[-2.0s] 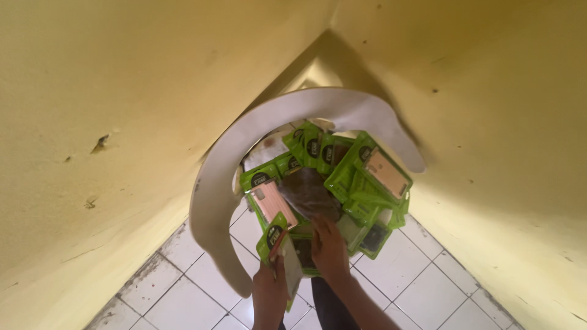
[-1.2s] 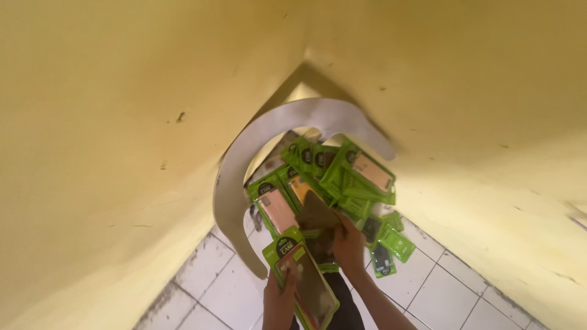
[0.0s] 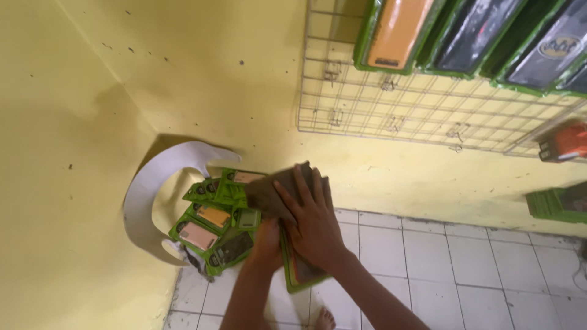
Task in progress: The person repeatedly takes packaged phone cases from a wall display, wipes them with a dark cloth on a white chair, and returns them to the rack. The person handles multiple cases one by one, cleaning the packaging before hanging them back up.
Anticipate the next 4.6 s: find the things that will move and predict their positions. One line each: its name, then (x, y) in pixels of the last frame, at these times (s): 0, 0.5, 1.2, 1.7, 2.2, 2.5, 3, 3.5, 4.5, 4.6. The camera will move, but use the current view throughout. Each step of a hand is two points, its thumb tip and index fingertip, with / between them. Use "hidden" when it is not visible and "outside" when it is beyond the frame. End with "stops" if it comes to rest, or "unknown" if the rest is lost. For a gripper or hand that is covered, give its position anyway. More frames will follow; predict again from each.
dark cleaning cloth: (286, 192) (282, 220) (317, 198) (319, 203) (252, 179) (235, 205) (242, 259) (226, 215) (205, 211) (205, 211)
red-edged phone case in green package: (298, 248) (283, 186) (306, 220) (277, 226) (278, 231) (245, 211) (160, 235) (193, 264) (295, 219) (324, 209)
left hand: (276, 201)/(294, 190) (257, 170)/(283, 166) (292, 193)/(278, 181) (259, 208)/(274, 198) (246, 202)/(266, 190) (219, 204)/(235, 190) (131, 235)/(152, 224) (180, 254)/(192, 251) (278, 224)/(258, 200) (305, 217)/(300, 201)
right hand: (285, 217)/(276, 180) (297, 258)/(284, 223) (319, 219)/(313, 215) (340, 197)/(322, 198) (259, 197)/(245, 164) (241, 237)/(226, 212) (246, 261)/(244, 256) (232, 221)/(231, 209) (315, 203)/(308, 202) (348, 193)/(337, 189)

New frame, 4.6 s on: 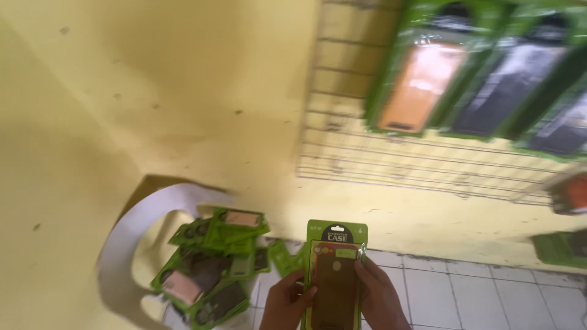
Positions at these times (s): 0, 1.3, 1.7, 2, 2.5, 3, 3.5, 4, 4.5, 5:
right hand: (359, 264)/(347, 255) outside unknown

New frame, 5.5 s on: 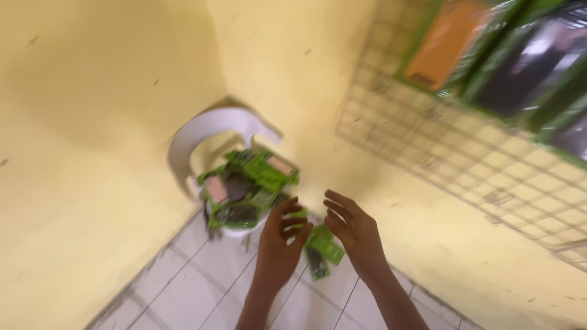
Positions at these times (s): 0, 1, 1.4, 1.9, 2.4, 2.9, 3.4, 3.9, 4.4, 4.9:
dark cleaning cloth: (238, 188) (238, 188) (238, 188) (238, 178) (241, 183) (291, 197) (302, 202) (301, 203) (272, 178) (213, 147)
peach-pink phone case in green package: (278, 166) (278, 166) (278, 166) (278, 166) (278, 166) (278, 166) (277, 174) (263, 171) (223, 172) (197, 164)
left hand: (308, 227)/(296, 200) (184, 178)/(181, 172) (208, 168)/(204, 164) (231, 183)/(224, 178) (246, 182)/(249, 179) (268, 173)/(265, 177) (268, 177)/(266, 180) (258, 178)/(256, 179) (203, 175)/(208, 178) (182, 146)/(201, 149)
right hand: (328, 217)/(328, 194) (203, 174)/(209, 164) (227, 166)/(231, 161) (241, 190)/(242, 189) (253, 185)/(249, 190) (294, 191)/(294, 193) (304, 196)/(304, 199) (304, 196)/(304, 200) (282, 170)/(280, 174) (220, 136)/(221, 140)

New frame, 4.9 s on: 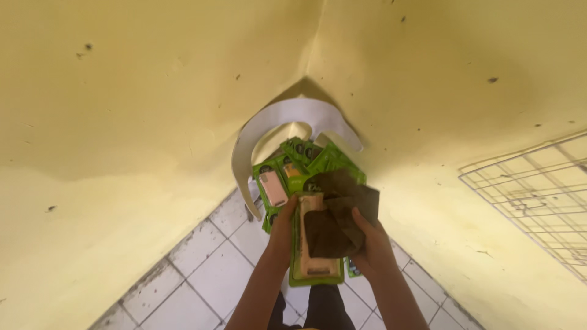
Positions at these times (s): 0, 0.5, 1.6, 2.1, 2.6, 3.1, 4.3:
dark cleaning cloth: (341, 215) (378, 192) (337, 242) (321, 229) (380, 173) (269, 165) (322, 181)
peach-pink phone case in green package: (315, 234) (308, 229) (272, 157) (312, 184) (302, 210) (291, 209) (304, 223)
left hand: (293, 198)/(314, 200) (285, 198)/(307, 198) (232, 131)/(263, 126) (317, 192)/(307, 162) (272, 173)/(308, 175) (265, 156)/(289, 145) (282, 206)/(299, 208)
right hand: (360, 209)/(349, 200) (361, 215)/(377, 179) (358, 233)/(340, 227) (311, 245)/(326, 219) (362, 194)/(370, 153) (278, 189)/(266, 158) (326, 194)/(319, 185)

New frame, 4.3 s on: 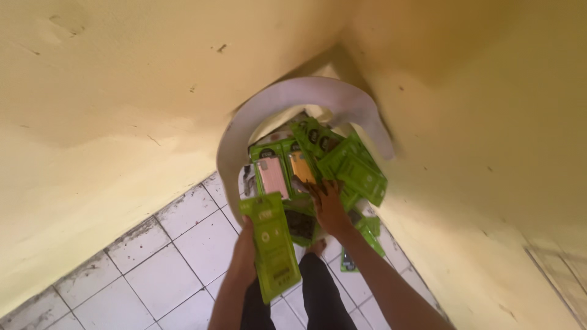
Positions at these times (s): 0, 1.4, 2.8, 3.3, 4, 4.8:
dark cleaning cloth: (310, 191) (318, 205) stops
peach-pink phone case in green package: (271, 247) outside hidden hidden hidden hidden
left hand: (246, 218)/(272, 219) outside unknown
right hand: (315, 198)/(310, 183) outside unknown

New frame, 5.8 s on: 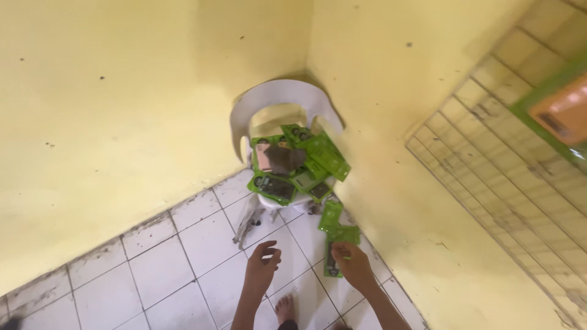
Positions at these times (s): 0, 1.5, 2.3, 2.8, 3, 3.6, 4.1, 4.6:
dark cleaning cloth: (285, 159) (286, 156) (300, 143) (305, 118) (301, 87) (381, 130) (339, 121) (330, 154)
black phone case in green package: (273, 188) (282, 203) (279, 170) (280, 123) (298, 103) (326, 145) (327, 143) (318, 137)
left hand: (279, 252)/(276, 243) (281, 209)/(261, 215) (274, 175)/(271, 177) (271, 107)/(282, 114) (290, 93)/(304, 100) (317, 121)/(337, 129) (316, 120)/(338, 124) (306, 113)/(326, 118)
right hand: (335, 251)/(336, 245) (291, 176)/(288, 165) (312, 157)/(313, 156) (308, 134)/(316, 131) (294, 116)/(304, 101) (373, 144)/(384, 143) (318, 144)/(321, 112) (324, 178)/(322, 161)

